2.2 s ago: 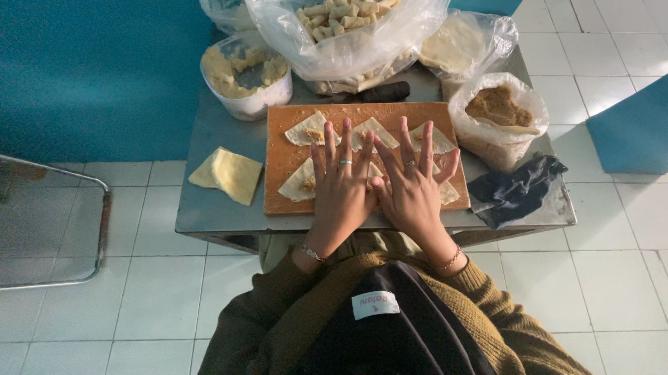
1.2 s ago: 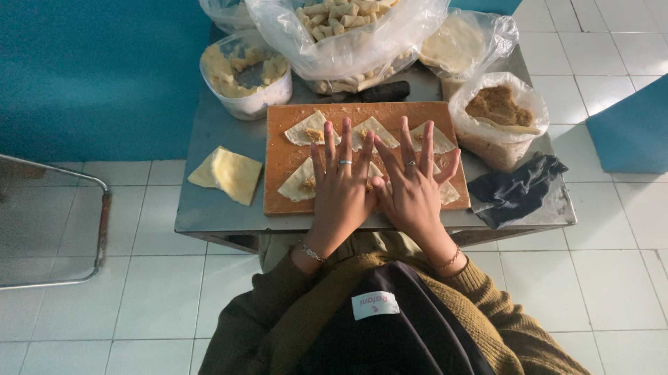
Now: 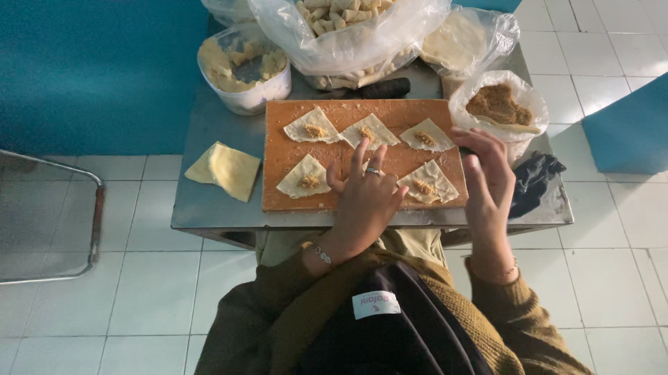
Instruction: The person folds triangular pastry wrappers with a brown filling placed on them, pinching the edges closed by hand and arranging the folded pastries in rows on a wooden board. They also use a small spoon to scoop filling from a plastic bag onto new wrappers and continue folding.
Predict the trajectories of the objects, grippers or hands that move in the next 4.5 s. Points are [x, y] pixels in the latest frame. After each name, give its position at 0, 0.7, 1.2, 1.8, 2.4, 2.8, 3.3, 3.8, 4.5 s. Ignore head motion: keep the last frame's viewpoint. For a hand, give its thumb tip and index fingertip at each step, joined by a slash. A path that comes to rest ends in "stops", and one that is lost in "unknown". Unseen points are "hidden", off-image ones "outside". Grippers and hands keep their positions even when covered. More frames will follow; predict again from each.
left hand: [405, 188]/[388, 187] [408, 186]/[405, 181] [403, 193]/[420, 164] [426, 191]/[442, 163] [420, 199]/[419, 186] [422, 191]/[419, 185] [412, 183]/[421, 176] [420, 191]/[413, 182] [413, 180]/[417, 176]
right hand: [465, 161]/[460, 144] [449, 198]/[460, 192] [448, 193]/[456, 184] [436, 194]/[449, 159] [431, 211]/[450, 162] [435, 191]/[442, 184] [432, 191]/[432, 182] [432, 199]/[434, 182] [437, 184]/[435, 170]

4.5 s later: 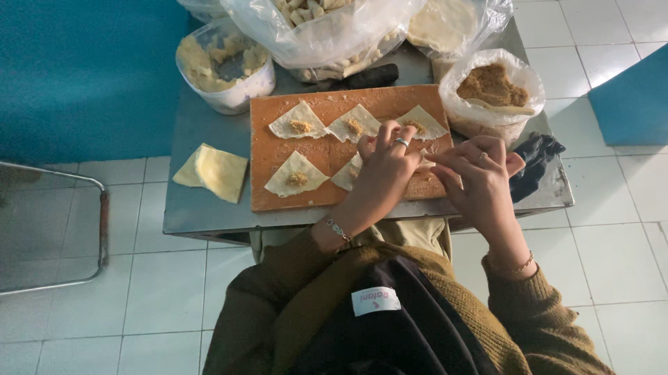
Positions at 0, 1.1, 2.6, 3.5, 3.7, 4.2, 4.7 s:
triangular pastry wrapper with brown filling: [349, 174] [349, 174] [349, 174] [360, 174] stops
left hand: [409, 168]/[413, 164] [410, 159]/[415, 157] [343, 177]/[333, 168] [357, 175]/[355, 169] [362, 178]/[363, 160] [360, 182]/[365, 163] [364, 184]/[360, 176]

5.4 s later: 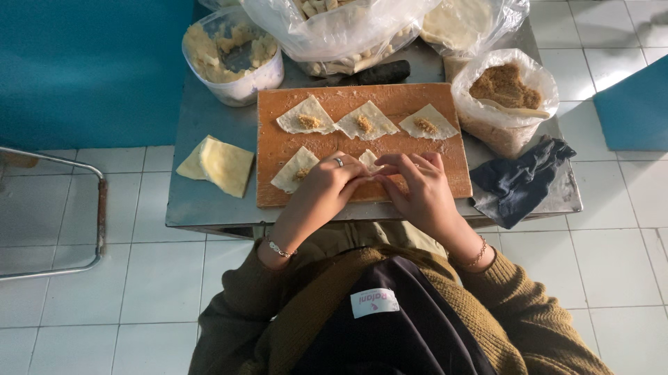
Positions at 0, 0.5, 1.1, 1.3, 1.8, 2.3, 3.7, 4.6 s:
left hand: [364, 183]/[366, 174] [361, 172]/[357, 166] [365, 174]/[359, 171] [364, 171]/[360, 165] [361, 169]/[359, 162] [361, 164]/[364, 156] [283, 178]/[275, 180] [305, 169]/[303, 165]
right hand: [378, 179]/[381, 160] [377, 179]/[373, 169] [376, 185]/[374, 171] [373, 176]/[373, 168] [372, 175]/[371, 160] [372, 166]/[372, 155] [355, 78]/[359, 57] [324, 177]/[323, 165]

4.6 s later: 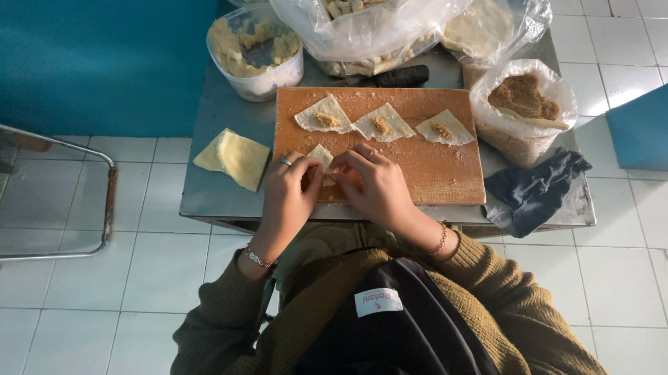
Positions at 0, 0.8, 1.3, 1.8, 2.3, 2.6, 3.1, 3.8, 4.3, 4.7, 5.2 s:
triangular pastry wrapper with brown filling: [322, 165] [319, 168] [318, 162] [319, 161] [319, 157] [317, 155] [315, 155] [312, 146] hidden hidden hidden
left hand: [317, 168]/[315, 164] [313, 183]/[317, 172] [315, 169]/[313, 165] [314, 177]/[310, 166] [315, 169]/[310, 162] [315, 168]/[311, 160] [309, 162]/[312, 153] [306, 154]/[311, 145] [299, 115]/[291, 107] [302, 116]/[300, 120] [324, 111]/[322, 106]
right hand: [335, 177]/[335, 165] [331, 192]/[329, 157] [329, 173]/[328, 165] [333, 173]/[329, 166] [322, 171]/[324, 163] [325, 166]/[322, 158] [329, 163]/[320, 148] [319, 149]/[319, 137] outside [353, 130]/[353, 124] [348, 120]/[338, 117]

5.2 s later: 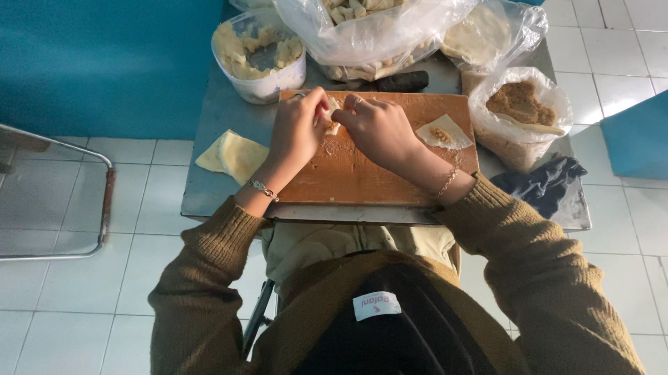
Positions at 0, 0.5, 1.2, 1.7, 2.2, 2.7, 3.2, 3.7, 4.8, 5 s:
triangular pastry wrapper with brown filling: [331, 117] [328, 117] [327, 113] [328, 111] [328, 108] [327, 109] [327, 108] [325, 108] [332, 99] [323, 97]
left hand: [325, 115]/[323, 110] [326, 122]/[331, 106] [324, 139]/[329, 123] [330, 118]/[322, 116] [325, 120]/[322, 114] [323, 116]/[320, 112] [320, 115]/[318, 107] [323, 115]/[321, 111] [323, 104]/[328, 99] [309, 90]/[317, 81]
right hand: [349, 124]/[339, 120] [341, 125]/[333, 116] [336, 131]/[334, 122] [339, 123]/[336, 117] [335, 123]/[333, 116] [331, 125]/[334, 116] [337, 116]/[330, 114] [329, 118]/[332, 115] [337, 111]/[334, 103] [333, 102]/[333, 94]

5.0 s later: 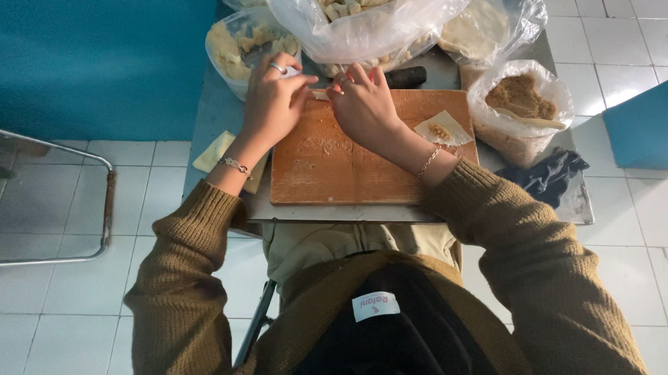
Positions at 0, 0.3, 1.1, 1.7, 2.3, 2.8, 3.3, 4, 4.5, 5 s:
triangular pastry wrapper with brown filling: [398, 127] [394, 126] [380, 125] [378, 123] [383, 125] [380, 123] [381, 121] [379, 120] stops
left hand: [306, 89]/[314, 79] [295, 85]/[300, 82] [357, 125]/[350, 124] [354, 119]/[360, 110] [379, 118]/[386, 103] [379, 143]/[385, 119] [376, 131]/[376, 124] [378, 137]/[375, 124] [376, 123]/[373, 118] [378, 126]/[370, 123]
right hand: [331, 100]/[331, 92] [332, 91]/[330, 83] [402, 128]/[414, 121] [396, 129]/[405, 107] [392, 124]/[404, 90] [391, 134]/[393, 96] [390, 127]/[389, 100] [390, 125]/[391, 112] [388, 126]/[384, 119] [384, 134]/[386, 122]

